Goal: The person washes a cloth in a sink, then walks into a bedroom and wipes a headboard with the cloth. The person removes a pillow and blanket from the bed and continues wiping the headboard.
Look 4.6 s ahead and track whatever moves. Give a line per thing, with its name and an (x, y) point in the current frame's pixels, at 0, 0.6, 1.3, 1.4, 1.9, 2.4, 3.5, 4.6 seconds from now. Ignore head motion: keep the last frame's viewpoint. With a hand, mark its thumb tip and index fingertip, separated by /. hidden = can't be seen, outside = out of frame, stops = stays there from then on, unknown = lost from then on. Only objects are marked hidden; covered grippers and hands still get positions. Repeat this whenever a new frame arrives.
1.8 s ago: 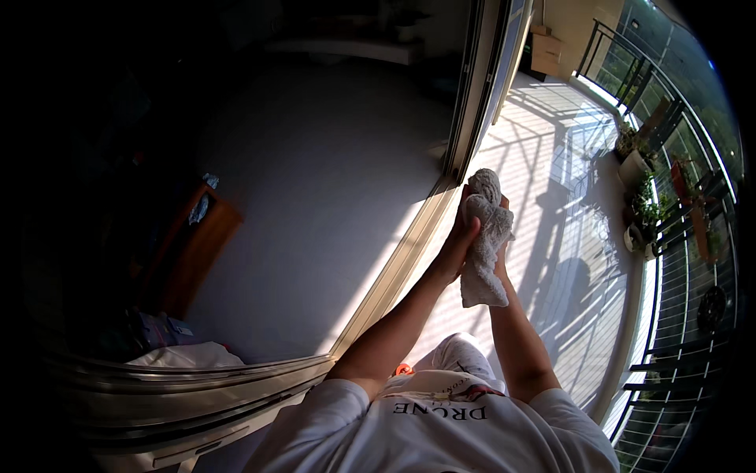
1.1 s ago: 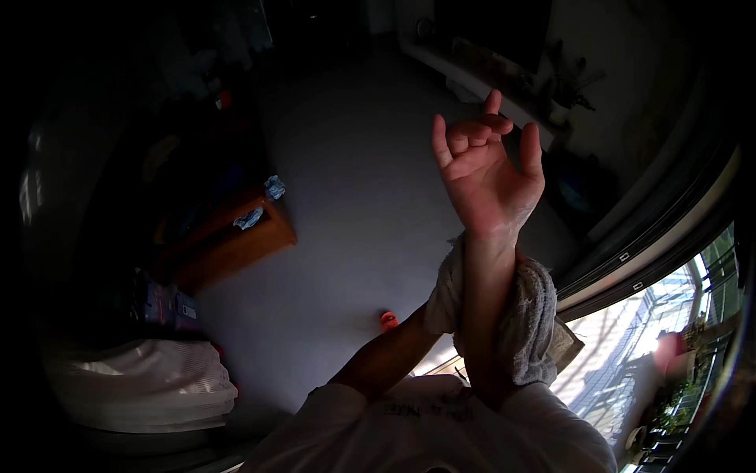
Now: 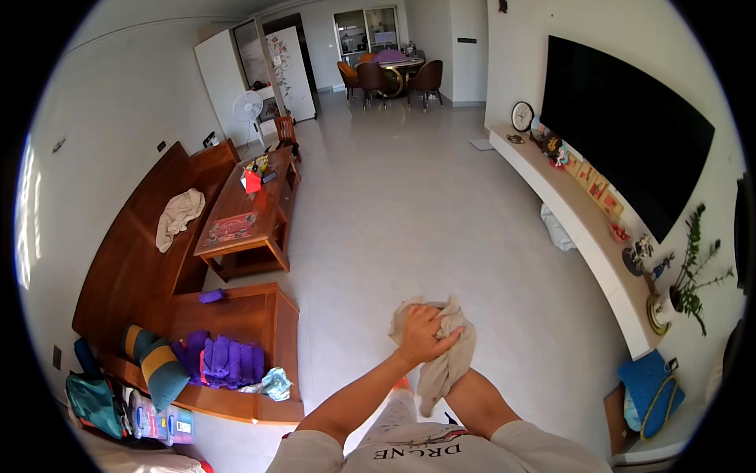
light grey cloth: (442, 349) (417, 176) (364, 136) (363, 126) (335, 140) (331, 128) (322, 100) (320, 87)
left hand: (456, 331)/(446, 324) (403, 159)/(411, 168) (356, 130)/(360, 136) (353, 119)/(357, 126) (335, 135)/(332, 142) (325, 125)/(323, 130) (319, 98)/(318, 100) (318, 87)/(316, 87)
right hand: (408, 305)/(403, 305) (473, 230)/(472, 234) (431, 174)/(431, 176) (437, 176)/(438, 178) (405, 144)/(407, 144) (369, 112)/(371, 113) (351, 70)/(351, 70) (362, 58)/(362, 60)

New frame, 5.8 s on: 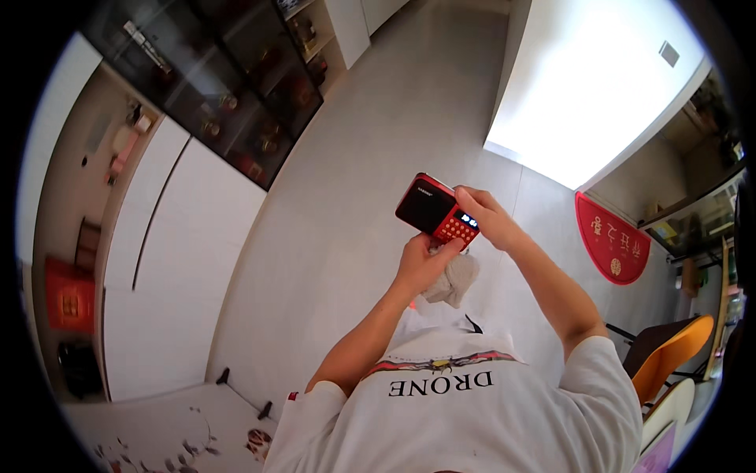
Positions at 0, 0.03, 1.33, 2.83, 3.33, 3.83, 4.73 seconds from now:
light grey cloth: (452, 279) (447, 259) outside outside outside outside outside
red and black portable radio: (438, 212) (434, 191) outside outside outside outside outside
left hand: (456, 240)/(454, 232) (453, 222)/(451, 216) outside outside outside outside outside
right hand: (457, 187)/(443, 199) (453, 168)/(440, 182) outside outside outside outside outside

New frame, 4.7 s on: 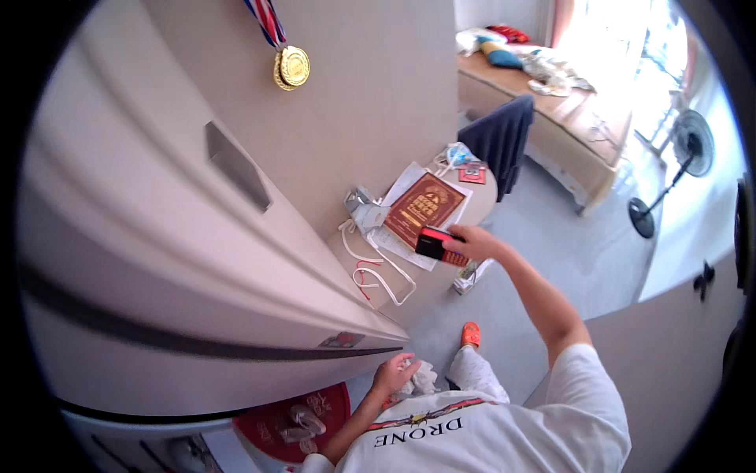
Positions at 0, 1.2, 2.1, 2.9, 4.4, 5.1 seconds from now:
light grey cloth: (419, 378) (508, 255) (568, 88) (495, 56) (433, 40) (440, 47)
red and black portable radio: (442, 246) (416, 205) (416, 205) hidden hidden hidden
left hand: (420, 364)/(414, 355) (513, 238)/(503, 240) (555, 81)/(564, 77) (483, 61)/(489, 58) (423, 37)/(429, 38) (434, 44)/(435, 49)
right hand: (444, 244)/(446, 235) (489, 181)/(473, 169) (583, 101)/(580, 100) (503, 46)/(499, 49) (488, 46)/(489, 49) (507, 55)/(515, 59)

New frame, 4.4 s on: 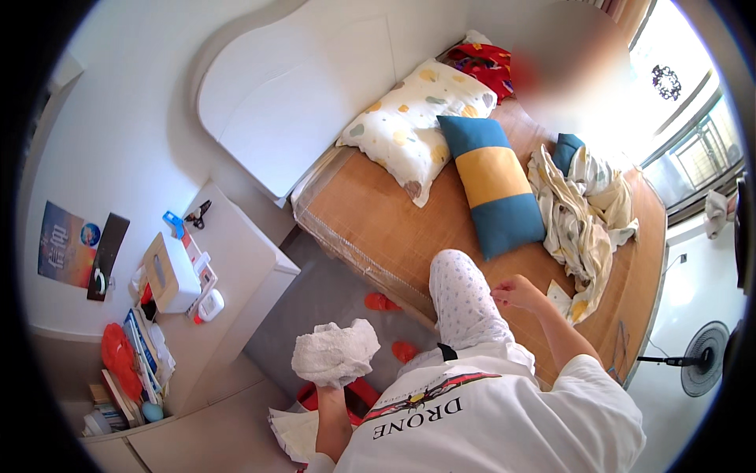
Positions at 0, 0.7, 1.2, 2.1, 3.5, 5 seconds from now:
light grey cloth: (334, 352) (357, 286) (371, 244) (349, 339) (336, 306) (327, 264)
blue and yellow striped cushion: (491, 183) (489, 199) (570, 213) (583, 224) stops
white pillow with pumpkin print: (413, 124) (413, 124) (413, 124) (413, 124) (449, 155) (492, 184)
left hand: (305, 346)/(322, 334) (339, 275)/(346, 277) (360, 240)/(366, 245) (328, 329)/(335, 333) (324, 287)/(332, 296) (284, 275)/(311, 281)
right hand: (492, 293)/(493, 297) (512, 174)/(525, 181) (594, 193)/(597, 196) (387, 156)/(388, 156) (495, 178)/(498, 184) (541, 202)/(543, 205)

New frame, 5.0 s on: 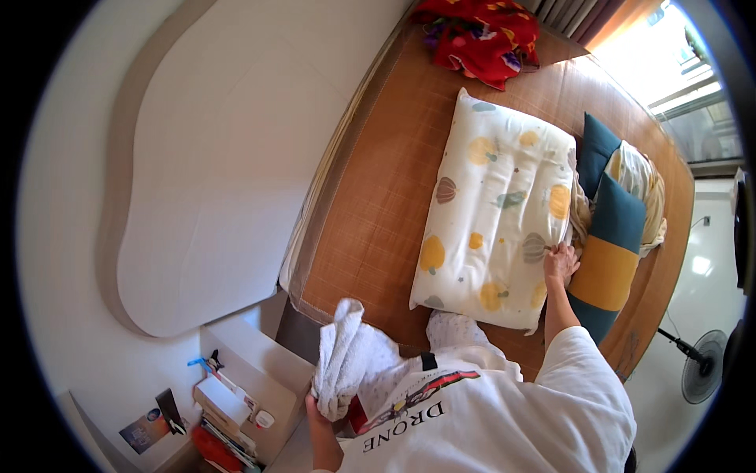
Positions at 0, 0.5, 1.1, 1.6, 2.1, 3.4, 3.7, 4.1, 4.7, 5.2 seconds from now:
light grey cloth: (340, 358) (331, 313) (431, 289) (514, 301) (544, 295) (373, 122) (364, 5) outside outside (170, 113)
white pillow with pumpkin print: (496, 213) (584, 234) (604, 257) stops
left hand: (310, 388)/(332, 378) (308, 311)/(328, 308) (419, 318)/(427, 307) (359, 338)/(355, 330) (375, 383)/(376, 385) (163, 238)/(157, 233) (158, 215)/(128, 228) (180, 214)/(129, 231) (185, 192)/(131, 219) (186, 195)/(137, 217)
right hand: (556, 247)/(558, 249) (656, 255)/(651, 263) (470, 286)/(451, 279) (506, 293)/(513, 261) (530, 287)/(540, 263) (359, 153)/(349, 95) (359, 40)/(334, 13) outside outside (158, 145)/(156, 136)

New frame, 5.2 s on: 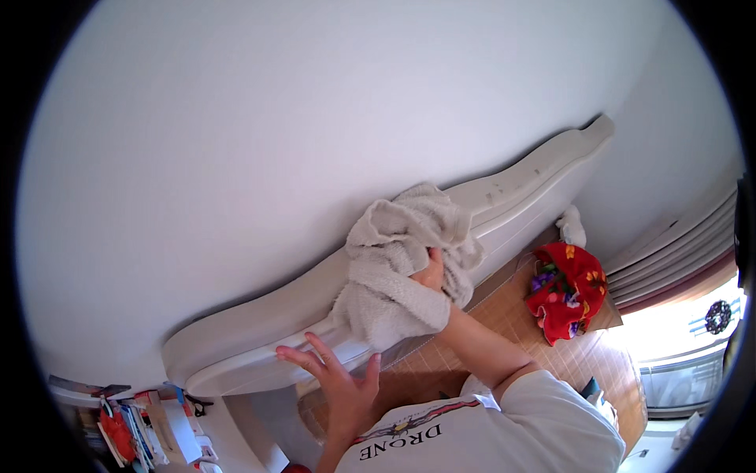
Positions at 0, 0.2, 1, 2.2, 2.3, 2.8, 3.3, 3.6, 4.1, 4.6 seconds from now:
light grey cloth: (404, 260) (463, 234) (355, 267) (232, 374) (256, 372) (264, 335) (309, 311) (209, 356) (259, 372) (276, 364)
left hand: (377, 358)/(307, 334) (371, 357)/(306, 333) (344, 365)/(291, 350) (350, 461)/(339, 458) (359, 463)/(349, 461) (302, 419)/(287, 410) (372, 429)/(360, 423) (356, 435)/(346, 431) (366, 460)/(358, 458) (338, 434)/(331, 429)
right hand: (366, 272)/(364, 254) (442, 227)/(444, 210) (351, 304)/(325, 277) (236, 377)/(221, 373) (256, 374)/(242, 375) (291, 345)/(264, 328) (324, 323)/(275, 291) (217, 368)/(180, 350) (264, 376)/(252, 374) (286, 367)/(273, 362)

